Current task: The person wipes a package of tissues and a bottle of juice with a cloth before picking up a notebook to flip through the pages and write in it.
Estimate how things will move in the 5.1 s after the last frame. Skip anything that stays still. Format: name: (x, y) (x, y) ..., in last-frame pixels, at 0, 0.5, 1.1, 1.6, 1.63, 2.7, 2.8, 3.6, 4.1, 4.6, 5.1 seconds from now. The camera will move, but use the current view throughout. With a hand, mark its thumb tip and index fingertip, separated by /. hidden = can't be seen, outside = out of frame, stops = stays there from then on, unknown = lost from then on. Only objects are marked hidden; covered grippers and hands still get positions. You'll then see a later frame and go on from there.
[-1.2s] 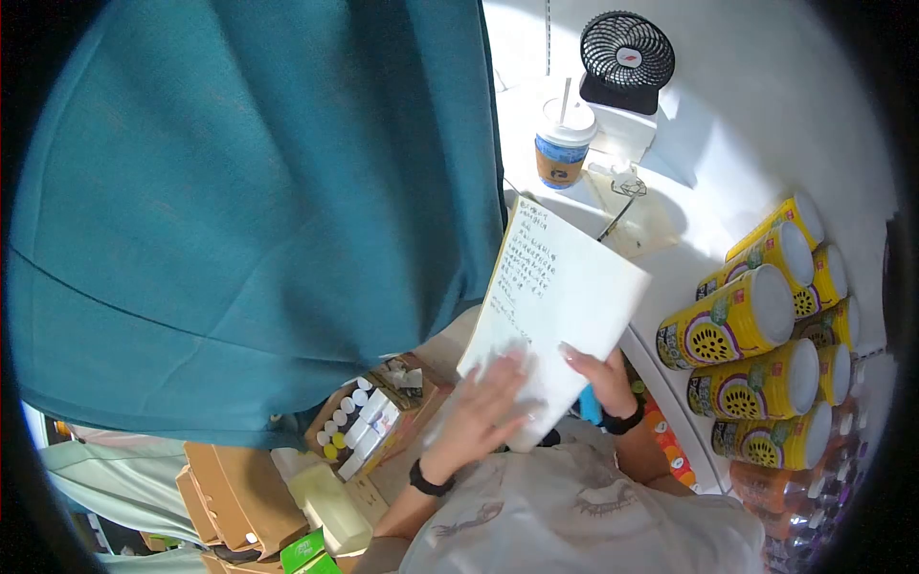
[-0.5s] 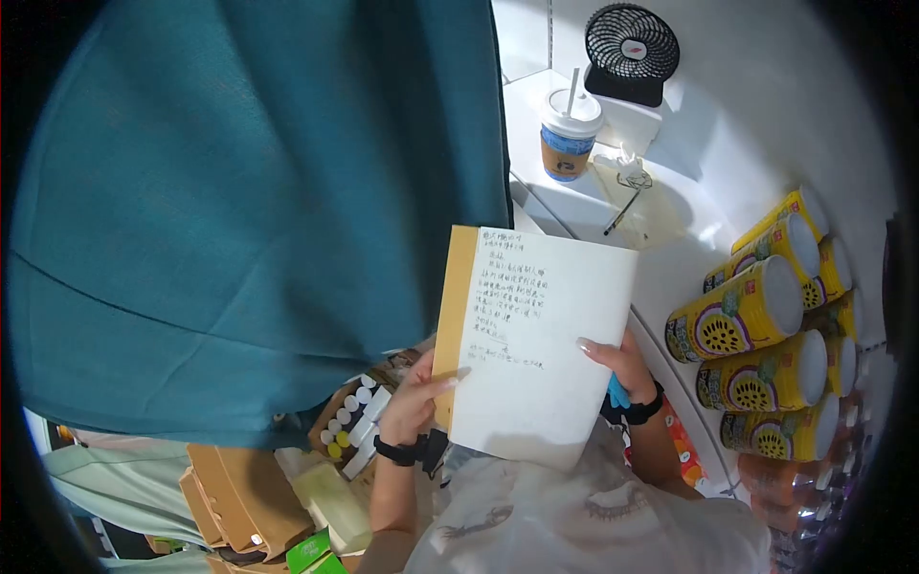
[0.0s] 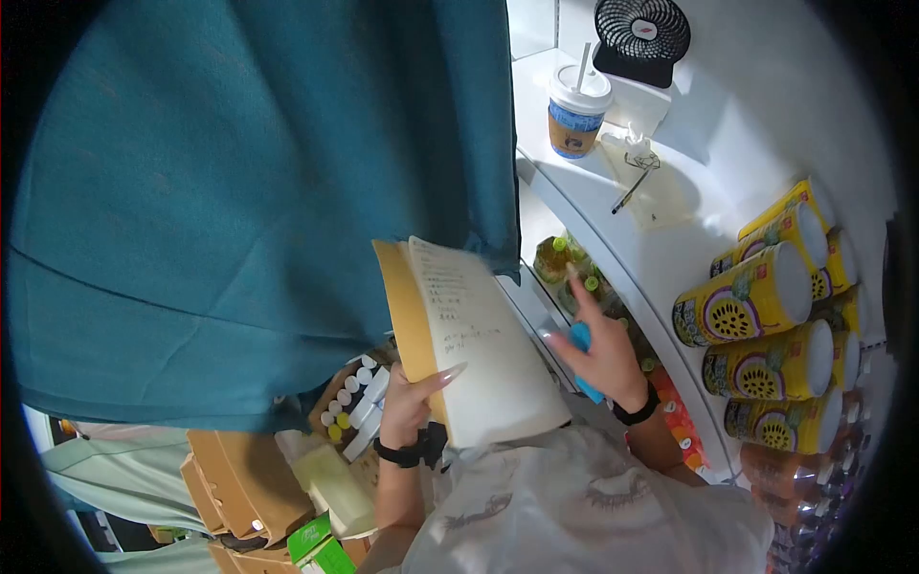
notebook with tan cover: (467, 344) (454, 306) (422, 328) (438, 326) (449, 322) (445, 324) (443, 320) (473, 325) (493, 309) (520, 313) (602, 299)
blue cloth: (583, 359) (545, 375) (595, 379) (579, 402) (581, 402) (554, 336) (554, 339) (565, 381) (590, 381) (606, 402) (615, 429)
left hand: (451, 377)/(451, 351) (482, 372)/(473, 347) (396, 411)/(374, 371) (408, 398)/(397, 370) (413, 390)/(402, 364) (404, 369)/(402, 326) (405, 371)/(403, 327) (405, 340)/(404, 312) (407, 306)/(421, 294) (409, 270)/(440, 253) (543, 208)/(549, 221)
right hand: (548, 342)/(578, 276) (509, 382)/(511, 320) (589, 339)/(587, 311) (527, 385)/(508, 359) (527, 387)/(509, 360) (527, 332)/(532, 300) (525, 337)/(522, 313) (532, 361)/(526, 352) (559, 351)/(551, 342) (574, 382)/(574, 330) (604, 385)/(599, 365)

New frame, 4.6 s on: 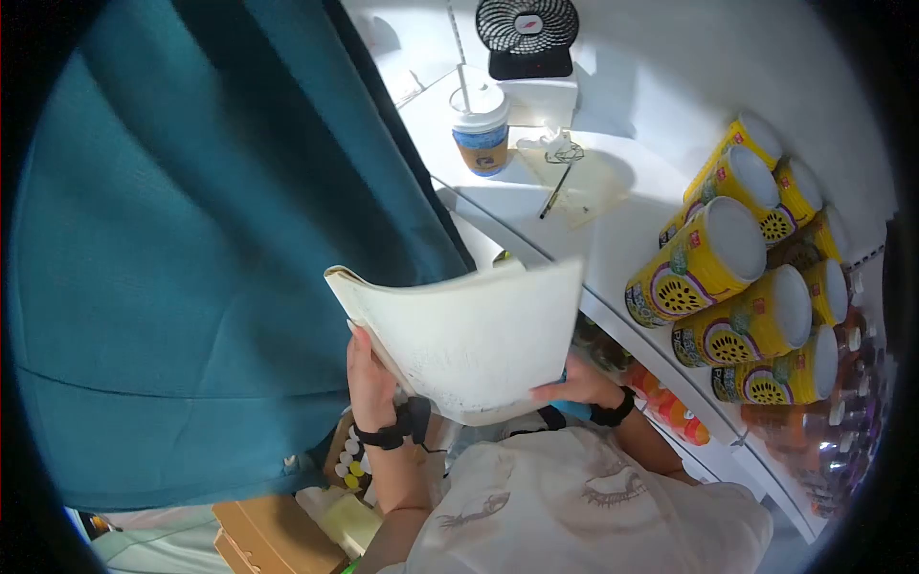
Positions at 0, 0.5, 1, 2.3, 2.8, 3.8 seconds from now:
notebook with tan cover: (462, 342) (543, 307) (568, 322) (558, 324) (551, 321) (539, 312)
blue cloth: (572, 405) (591, 427) (601, 442) (598, 431) (602, 423) (580, 425)
black pen: (556, 191) (556, 191) (563, 179) (556, 158) (490, 288) (462, 298)
left hand: (349, 327)/(378, 303) (460, 237)/(474, 245) (566, 204)/(564, 199) (548, 192)/(553, 164) (477, 333)/(478, 321) (467, 336)/(461, 315)
right hand: (533, 393)/(523, 343) (567, 389)/(559, 370) (577, 404)/(572, 388) (579, 384)/(570, 372) (580, 378)/(570, 362) (563, 377)/(555, 363)

